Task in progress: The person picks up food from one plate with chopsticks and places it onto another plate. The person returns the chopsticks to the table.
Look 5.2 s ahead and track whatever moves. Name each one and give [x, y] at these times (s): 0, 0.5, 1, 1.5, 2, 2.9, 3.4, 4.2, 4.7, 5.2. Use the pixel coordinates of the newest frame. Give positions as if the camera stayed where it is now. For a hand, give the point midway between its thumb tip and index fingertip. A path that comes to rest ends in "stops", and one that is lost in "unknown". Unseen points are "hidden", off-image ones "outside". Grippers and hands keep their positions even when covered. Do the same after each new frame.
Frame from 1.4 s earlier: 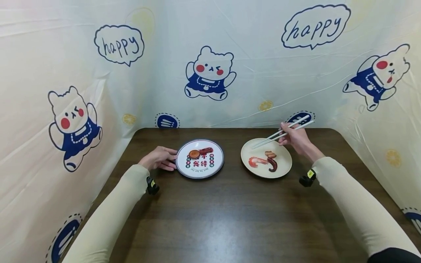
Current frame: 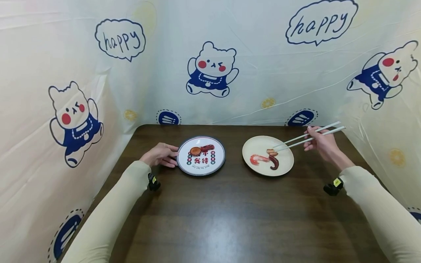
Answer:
pair of pale chopsticks: [309, 137] [310, 137] [309, 138] [304, 135] [300, 133] [294, 134] [292, 134] [288, 132] [287, 132] [284, 130]
striped pork belly piece: [272, 152] [272, 152] [272, 152] [268, 148] [266, 146] [262, 147] stops
right hand: [301, 130] [301, 131] [300, 132] [296, 128] [292, 126] [285, 127] [282, 128] [277, 126] [275, 126] [272, 126]

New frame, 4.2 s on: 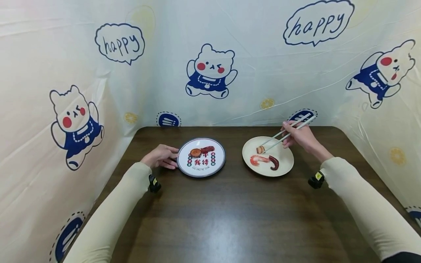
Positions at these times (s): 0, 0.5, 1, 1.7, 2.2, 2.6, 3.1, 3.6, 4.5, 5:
striped pork belly piece: [261, 150] [261, 150] [261, 150] [261, 150] [258, 143] [257, 137] [256, 135] [256, 134] [255, 135] [251, 136]
right hand: [276, 127] [274, 126] [272, 127] [273, 126] [282, 124] [284, 122] [283, 119] [282, 118] [281, 119] [276, 119]

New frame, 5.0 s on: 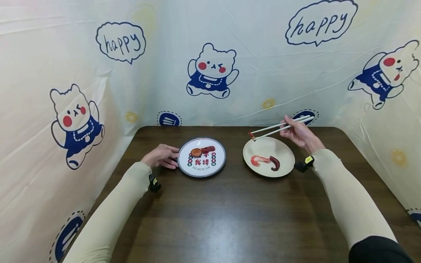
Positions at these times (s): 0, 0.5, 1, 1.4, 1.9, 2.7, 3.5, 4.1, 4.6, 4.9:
pair of pale chopsticks: [283, 127] [278, 128] [276, 128] [274, 129] [270, 130] [262, 130] [256, 132] [252, 133] [247, 135] [245, 134]
striped pork belly piece: [252, 137] [249, 138] [247, 138] [244, 139] [241, 140] [233, 141] [228, 145] [224, 146] [220, 148] [218, 147]
right hand: [278, 120] [275, 121] [272, 121] [270, 121] [265, 122] [257, 122] [251, 125] [247, 126] [241, 127] [238, 127]

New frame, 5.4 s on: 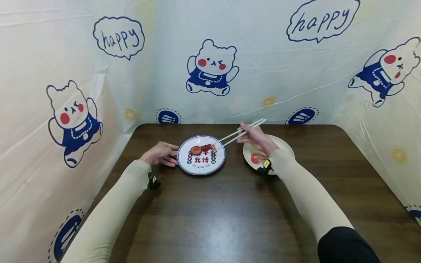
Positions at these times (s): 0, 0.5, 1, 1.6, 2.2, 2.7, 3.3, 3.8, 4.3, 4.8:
pair of pale chopsticks: [240, 134] [235, 135] [232, 136] [230, 136] [230, 136] [230, 136] [234, 135] [243, 134] [254, 133] [265, 136]
striped pork belly piece: [213, 148] [209, 151] [206, 153] stops
right hand: [234, 127] [229, 129] [225, 130] [223, 129] [222, 130] [221, 129] [224, 129] [235, 127] [246, 127] [258, 129]

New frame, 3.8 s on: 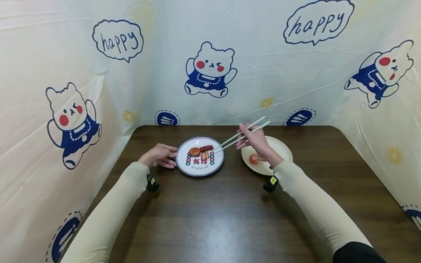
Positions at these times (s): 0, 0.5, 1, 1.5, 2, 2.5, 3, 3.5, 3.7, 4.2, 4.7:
pair of pale chopsticks: [241, 135] [252, 134] [263, 137] [273, 139] [280, 142] [290, 145] [292, 146] [292, 142] [294, 142] [294, 144] [282, 146]
right hand: [233, 128] [245, 128] [256, 130] [265, 133] [273, 136] [282, 138] [284, 140] [282, 137] [284, 136] [284, 138] [272, 140]

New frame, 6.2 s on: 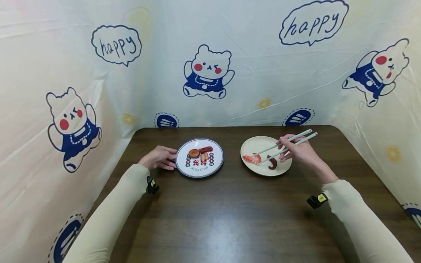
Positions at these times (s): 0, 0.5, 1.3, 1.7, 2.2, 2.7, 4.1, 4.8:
pair of pale chopsticks: [286, 146] [288, 143] [283, 138] [285, 137] [290, 137] [291, 136] [289, 135] [284, 132]
pink shrimp: [253, 159] [255, 156] [255, 155] [255, 155] [255, 148] [257, 142] [256, 141] [251, 140]
right hand: [272, 142] [274, 140] [269, 136] [271, 135] [281, 131] [285, 130] [283, 129] [279, 126]

